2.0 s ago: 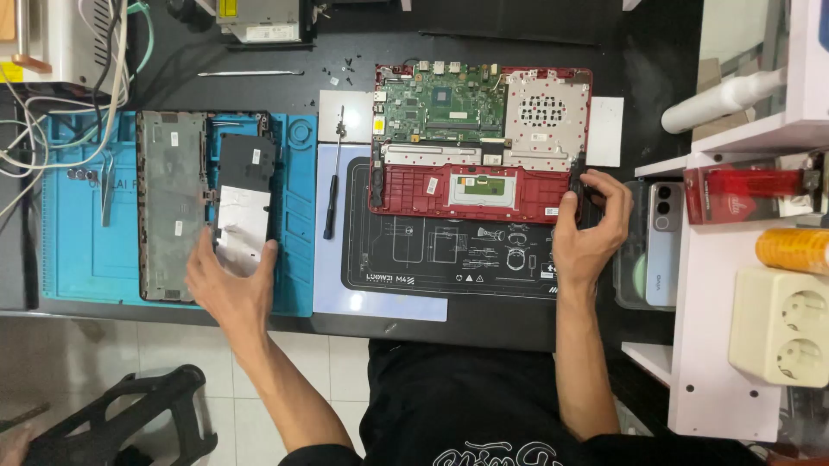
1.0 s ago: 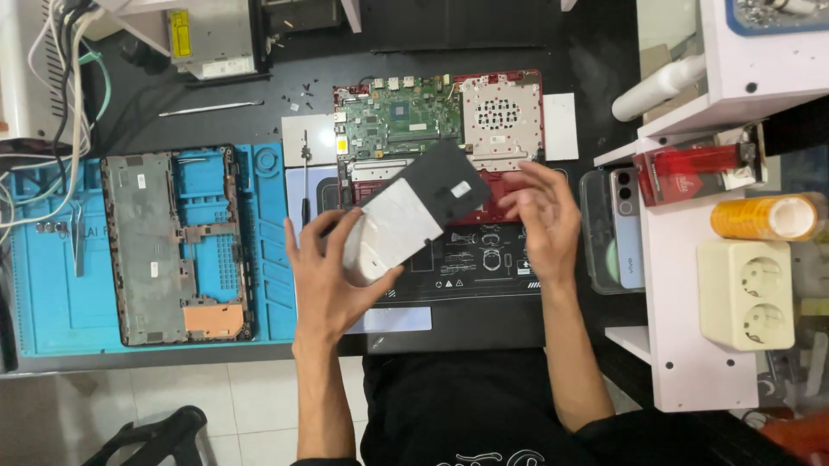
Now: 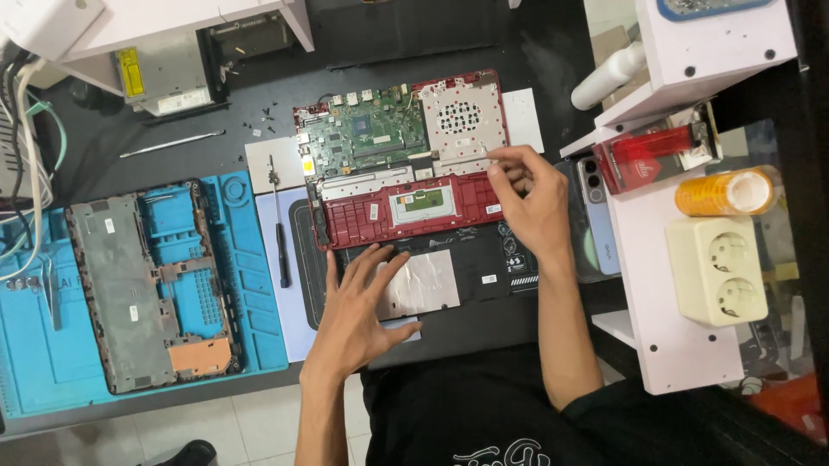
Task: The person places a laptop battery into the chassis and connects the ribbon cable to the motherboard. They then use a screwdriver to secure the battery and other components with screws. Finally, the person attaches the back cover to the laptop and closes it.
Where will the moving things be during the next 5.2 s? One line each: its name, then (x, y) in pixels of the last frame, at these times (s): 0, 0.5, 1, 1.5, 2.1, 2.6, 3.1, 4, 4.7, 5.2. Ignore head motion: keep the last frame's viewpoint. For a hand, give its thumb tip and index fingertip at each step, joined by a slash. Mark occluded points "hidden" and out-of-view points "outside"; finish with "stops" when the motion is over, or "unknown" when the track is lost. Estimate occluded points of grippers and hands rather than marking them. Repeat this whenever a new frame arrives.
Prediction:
black and silver foil cover panel: (447, 276) (428, 282) stops
flat black laptop battery: (412, 28) (412, 28) (404, 25) (406, 40) (410, 178) (416, 196) stops
left hand: (411, 325)/(401, 253) (339, 58)/(325, 32) (331, 60)/(320, 46) (319, 83)/(297, 52) (319, 185)/(306, 163) (329, 199)/(316, 180) (332, 202)/(321, 181) (334, 203)/(322, 183) (334, 204)/(322, 183) (333, 227)/(317, 180)
right hand: (492, 169)/(492, 156) (500, 58)/(516, 10) (482, 42)/(506, 8) (500, 60)/(515, 10) (501, 152)/(504, 132) (506, 164)/(510, 155) (503, 164)/(506, 153) (496, 171)/(499, 153) stops

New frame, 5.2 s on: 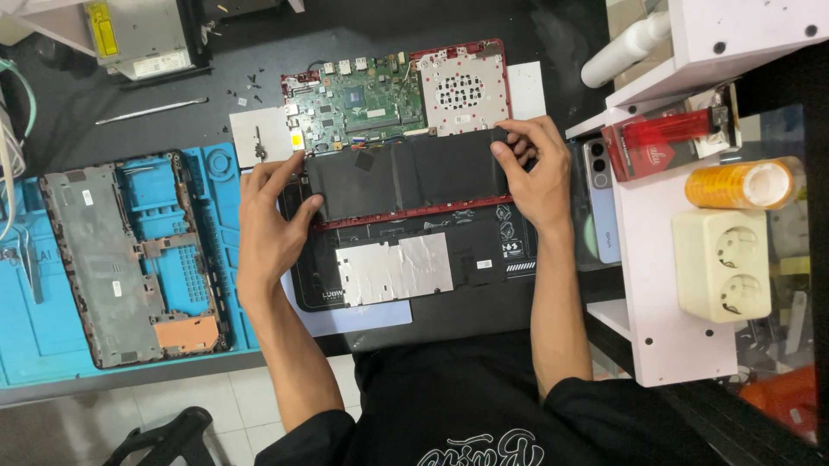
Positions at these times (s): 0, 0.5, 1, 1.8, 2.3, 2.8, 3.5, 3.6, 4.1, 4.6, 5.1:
left hand: (320, 203)/(302, 152) (322, 207)/(306, 156) (321, 204)/(305, 154) (347, 157)/(348, 132) (349, 157)/(350, 133) (348, 157)/(347, 136) (349, 152)/(346, 137) stops
right hand: (496, 146)/(500, 125) (493, 145)/(500, 123) (492, 146)/(498, 121) (376, 160)/(366, 133) stops

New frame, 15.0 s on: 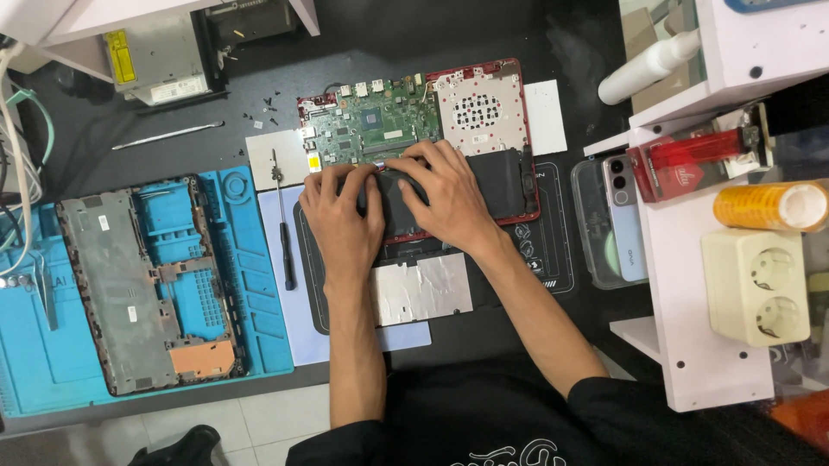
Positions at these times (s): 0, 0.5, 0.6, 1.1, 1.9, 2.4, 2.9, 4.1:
right hand: (402, 184)/(391, 162) (403, 184)/(393, 165) (403, 184)/(391, 165) (401, 183)/(392, 152) (403, 186)/(392, 132) (403, 185)/(392, 131) (403, 187)/(390, 133) (404, 188)/(389, 139)

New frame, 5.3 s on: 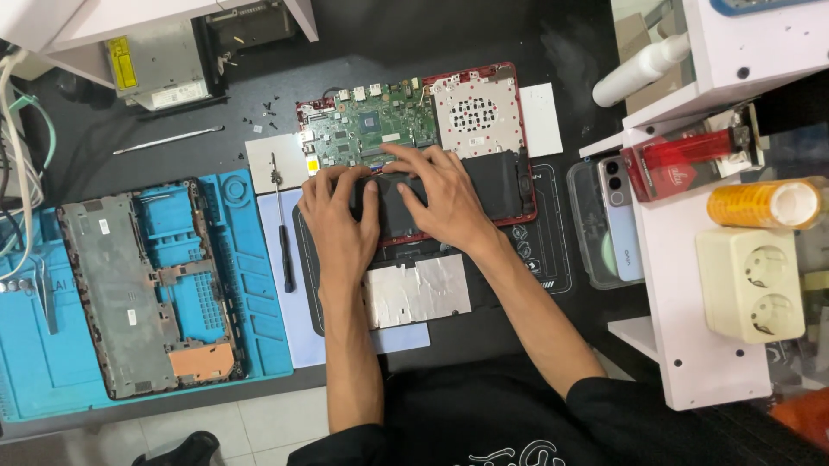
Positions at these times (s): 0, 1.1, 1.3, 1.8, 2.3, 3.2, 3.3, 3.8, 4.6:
black-handled screwdriver: (282, 237) (282, 237) (282, 237) (282, 237) (282, 237) (285, 202) (287, 192) (310, 137) (315, 126)
left hand: (372, 186)/(367, 171) (370, 186)/(369, 169) (369, 186)/(368, 169) (295, 210)/(297, 186) (328, 198)/(303, 179) (258, 222)/(242, 213) (266, 210)/(245, 197) (283, 153)/(256, 131) (286, 141)/(261, 118)
right hand: (402, 189)/(385, 145) (403, 191)/(386, 145) (404, 189)/(391, 136) (401, 194)/(386, 160) (396, 199)/(386, 176) (380, 199)/(383, 137) (383, 183)/(379, 133) (428, 144)/(427, 113) (422, 131)/(427, 109)

